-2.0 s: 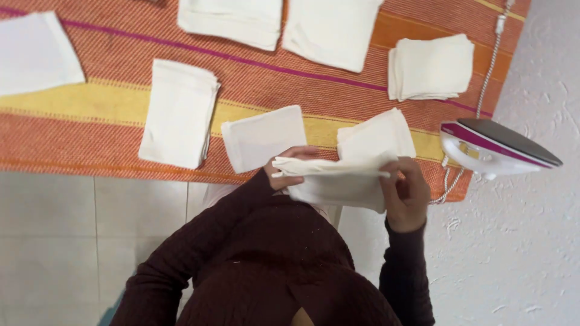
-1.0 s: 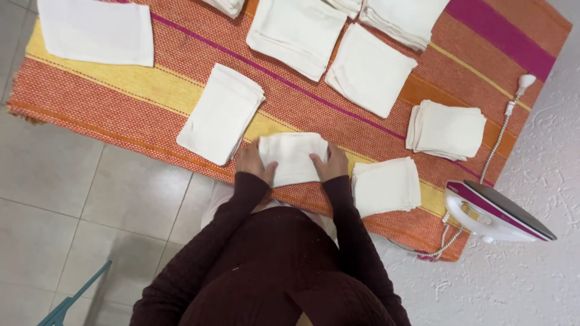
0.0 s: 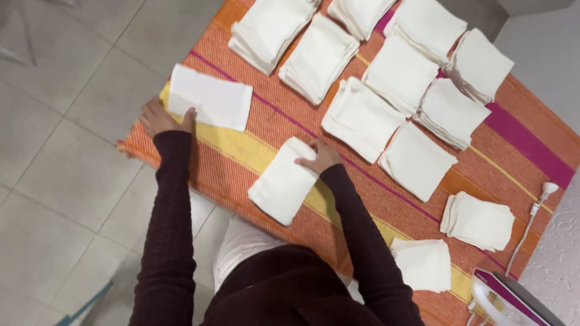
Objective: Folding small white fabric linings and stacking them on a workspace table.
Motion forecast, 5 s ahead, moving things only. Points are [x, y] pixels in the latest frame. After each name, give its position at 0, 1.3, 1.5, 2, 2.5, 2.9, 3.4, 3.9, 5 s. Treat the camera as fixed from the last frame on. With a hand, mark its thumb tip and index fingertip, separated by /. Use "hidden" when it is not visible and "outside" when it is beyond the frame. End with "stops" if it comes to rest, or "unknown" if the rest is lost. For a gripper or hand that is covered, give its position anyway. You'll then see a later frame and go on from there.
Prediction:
stack of white fabric linings: [285, 181] [216, 98] [242, 102] stops
thin white fabric lining: [209, 98] [122, 159] [154, 147] [274, 190] [374, 231] [368, 205] stops
left hand: [198, 114]/[166, 102] [92, 153]/[76, 144] [144, 160]/[140, 146] [255, 167]/[258, 160] [346, 223]/[358, 212] [356, 212]/[367, 205] [320, 170]/[320, 149] [260, 118]/[262, 103] [303, 47]/[314, 47]
right hand: [296, 164]/[309, 148] [236, 64]/[234, 48] [223, 110]/[217, 74] [303, 213]/[304, 206] [403, 234]/[404, 233] [383, 226]/[388, 212] [361, 211]/[372, 193] [240, 95]/[237, 72] [251, 62]/[262, 46]

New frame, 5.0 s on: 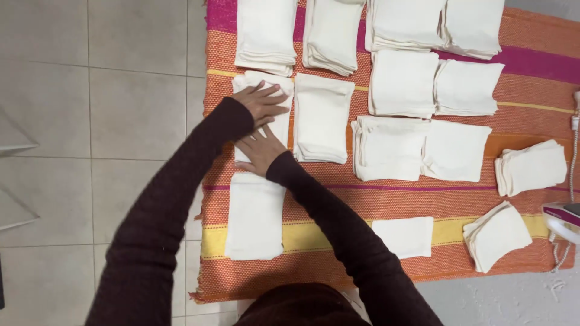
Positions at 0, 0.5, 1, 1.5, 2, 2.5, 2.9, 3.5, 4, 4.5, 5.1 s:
single white fabric lining: hidden hidden hidden hidden hidden [264, 204] [265, 210] [265, 108] [270, 137] [254, 197] [278, 202]
left hand: [276, 119]/[286, 111] [279, 120]/[293, 102] [255, 107]/[233, 89] [265, 100]/[245, 78] [258, 168]/[247, 143] [250, 175]/[248, 173] [260, 222]/[251, 190] [254, 140]/[251, 132] [251, 180]/[253, 166] [243, 238]/[237, 225] [314, 206]/[303, 176]
right hand: [234, 168]/[231, 138] [245, 189]/[230, 161] [326, 146]/[324, 129] [339, 132]/[356, 111] [280, 178]/[294, 153] [266, 178]/[267, 168] [270, 193]/[264, 188] [259, 69]/[259, 67] [268, 89]/[268, 85] [252, 166]/[252, 154] [356, 248]/[351, 243]

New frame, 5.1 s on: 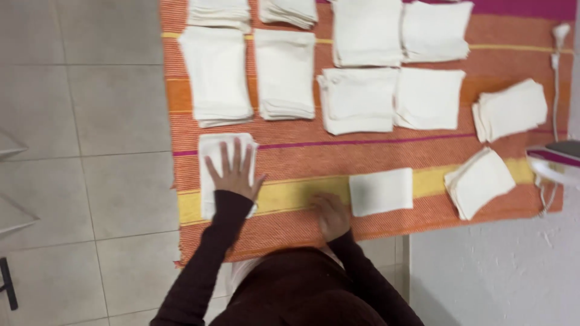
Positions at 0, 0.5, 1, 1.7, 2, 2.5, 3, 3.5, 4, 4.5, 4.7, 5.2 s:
stack of cream fabric linings: [479, 183] [479, 183] [450, 171] [478, 197] [425, 185] [436, 181] stops
left hand: [265, 174]/[248, 146] [369, 196]/[364, 169] [350, 201]/[342, 189] [335, 207]/[324, 199] [376, 198]/[372, 188] [404, 182]/[402, 178] [404, 187]/[412, 186] [410, 189]/[411, 181] [405, 176]/[406, 173] [409, 175]/[409, 174] [406, 173]/[404, 172] [412, 178]/[409, 176]
right hand: [316, 207]/[310, 204] [472, 194]/[475, 188] [462, 165]/[474, 147] [499, 204]/[497, 173] [448, 190]/[462, 168] [457, 189]/[473, 171] [444, 187]/[448, 172] [433, 189]/[434, 188] [442, 185]/[439, 187] [441, 184]/[438, 186] [441, 187]/[438, 188] [421, 178]/[422, 177]

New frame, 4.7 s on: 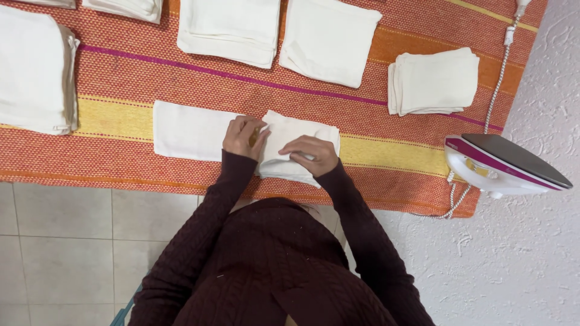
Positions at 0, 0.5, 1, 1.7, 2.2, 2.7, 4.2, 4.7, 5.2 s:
thin white fabric lining: [197, 131] [197, 131] [197, 131] [197, 131] [197, 131] [197, 131] [197, 131] [207, 151] [229, 153]
bunch of cream fabric linings: [295, 155] [293, 154] [292, 154] [290, 154] [290, 154] [293, 153] [121, 99] [128, 109] [128, 109]
left hand: [267, 130]/[263, 127] [269, 136]/[266, 133] [264, 132]/[262, 129] [263, 137]/[258, 132] [266, 131]/[260, 122] [278, 137]/[273, 134] [108, 149]/[97, 143] [176, 178]/[184, 182] [205, 138]/[210, 117]
right hand: [289, 154]/[284, 154] [281, 141]/[280, 138] [287, 152]/[284, 151] [286, 151]/[280, 142] [285, 149]/[282, 146] [285, 146]/[279, 127] [134, 76]/[122, 54] [226, 153]/[234, 141] [250, 182]/[249, 173]

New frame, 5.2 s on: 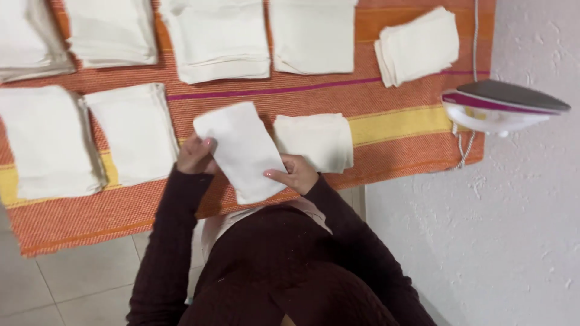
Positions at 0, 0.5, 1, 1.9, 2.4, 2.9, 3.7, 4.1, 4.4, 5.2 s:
thin white fabric lining: [241, 152] [306, 171] [317, 151] [320, 157] [318, 158] [319, 159] [317, 159] [315, 158] [316, 159] [317, 167]
left hand: [216, 144]/[216, 125] [277, 188]/[277, 161] [291, 159]/[286, 147] [266, 138]/[262, 139] [290, 141]/[281, 133] [289, 142]/[283, 138] [285, 151]/[270, 160] [285, 138]/[278, 137] [285, 143]/[282, 144] [294, 154]/[292, 145]
right hand: [268, 175]/[265, 167] [335, 159]/[338, 151] [321, 141]/[323, 123] [300, 146]/[299, 141] [301, 145]/[299, 143] [295, 146]/[294, 141] [299, 143]/[297, 142] [295, 144]/[294, 139] [294, 143]/[294, 141] [316, 161]/[316, 160]

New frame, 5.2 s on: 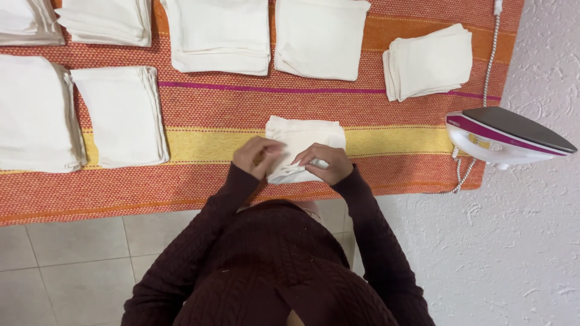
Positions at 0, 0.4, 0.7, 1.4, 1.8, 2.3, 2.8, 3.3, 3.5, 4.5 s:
thin white fabric lining: [302, 173] [300, 175] [293, 181] hidden hidden hidden hidden hidden hidden hidden
thin bunch of cream fabric linings: [299, 169] [299, 169] [291, 178] [233, 163] [230, 152] [230, 152] [230, 152] [230, 152] [230, 152] [234, 161]
thin bunch of cream fabric linings: hidden hidden hidden hidden hidden [327, 154] [328, 158] [318, 169] [278, 183] [236, 156]
left hand: [280, 157]/[279, 148] [290, 171]/[293, 164] [278, 187]/[290, 173] [235, 128]/[229, 118] [293, 145]/[300, 136] [334, 156]/[335, 155] [346, 157]/[341, 154] [310, 174]/[320, 171] [253, 188]/[258, 187] [215, 136]/[198, 124]
right hand: [302, 167]/[301, 166] [298, 173]/[299, 154] [307, 175]/[299, 169] [323, 148]/[327, 145] [345, 141]/[353, 141] [344, 139]/[353, 134] [341, 154]/[347, 150] [327, 175]/[332, 169] [289, 179]/[281, 174] [251, 169]/[256, 156]

